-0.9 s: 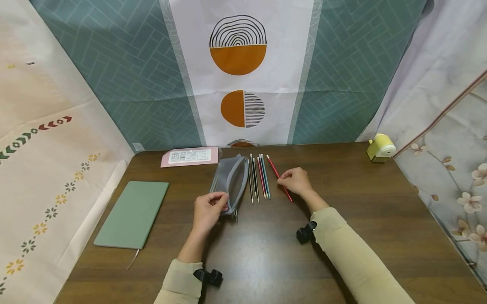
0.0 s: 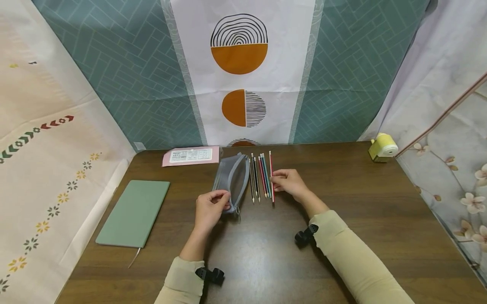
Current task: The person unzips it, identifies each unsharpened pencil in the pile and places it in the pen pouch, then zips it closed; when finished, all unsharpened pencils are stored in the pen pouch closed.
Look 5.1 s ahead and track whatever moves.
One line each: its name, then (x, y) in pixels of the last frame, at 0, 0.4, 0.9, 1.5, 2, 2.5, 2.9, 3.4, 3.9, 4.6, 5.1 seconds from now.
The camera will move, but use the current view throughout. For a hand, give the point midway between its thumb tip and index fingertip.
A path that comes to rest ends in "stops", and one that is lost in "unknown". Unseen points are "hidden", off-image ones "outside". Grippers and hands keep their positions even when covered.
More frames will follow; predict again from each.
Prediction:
red unsharpened pencil: (272, 177) (261, 182) (249, 183) (241, 183) hidden hidden hidden hidden hidden hidden hidden
right hand: (269, 178) (259, 182) (246, 185) (237, 183) (235, 184) (243, 179) (260, 174) (267, 178) (266, 180) (270, 177) (274, 180)

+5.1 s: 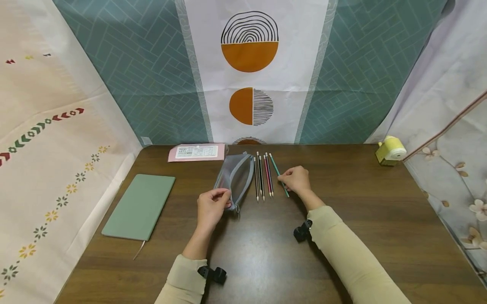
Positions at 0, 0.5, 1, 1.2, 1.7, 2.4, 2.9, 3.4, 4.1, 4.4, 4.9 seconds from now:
teal unsharpened pencil: (279, 175) (284, 176) (287, 172) (287, 171) (284, 174) (270, 178) (263, 181) (257, 181) (249, 181) (245, 182) (242, 183)
right hand: (278, 179) (281, 179) (283, 174) (282, 173) (281, 173) (267, 178) (260, 179) (252, 180) (243, 181) (239, 182) (238, 183)

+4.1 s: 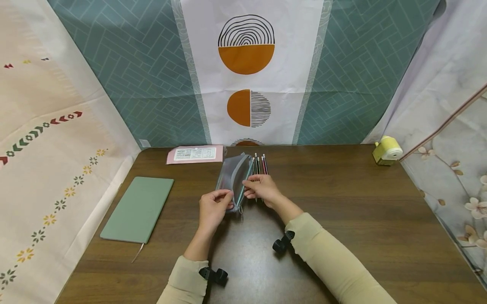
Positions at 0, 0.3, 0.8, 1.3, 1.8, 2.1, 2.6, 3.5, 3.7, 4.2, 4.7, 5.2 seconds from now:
gray mesh zipper pen pouch: (234, 181) (233, 181) (233, 180) (233, 181) (230, 184) (228, 185) (228, 186) (228, 186) (227, 187) (219, 187) stops
red unsharpened pencil: hidden hidden hidden hidden (217, 182) (215, 184) (217, 183) (218, 184) (217, 184) (209, 185) (208, 186) (212, 186)
teal unsharpened pencil: (246, 182) (243, 183) (240, 183) (233, 182) (226, 181) (225, 183) (225, 183) (225, 185) (224, 186) (217, 187) (216, 189) (221, 190)
left hand: (230, 194) (230, 194) (231, 194) (229, 195) (222, 199) (220, 201) (222, 201) (223, 211) (221, 213) (219, 214) (219, 219) (222, 221)
right hand: (241, 182) (238, 184) (236, 184) (239, 182) (243, 185) (242, 187) (242, 193) (229, 220) (229, 220) (228, 219) (229, 221) (228, 223)

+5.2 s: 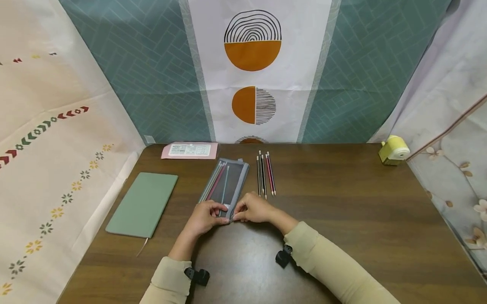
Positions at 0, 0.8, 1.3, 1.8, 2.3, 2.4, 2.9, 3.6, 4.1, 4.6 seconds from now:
left hand: (226, 218) (224, 219) (222, 223) (220, 224) (219, 227) (219, 227) (220, 228) (204, 213) (200, 199) (201, 192)
right hand: (231, 220) (242, 186) (249, 179) (254, 172) (259, 170) (259, 169) (260, 170) (257, 180) (245, 200) (241, 203)

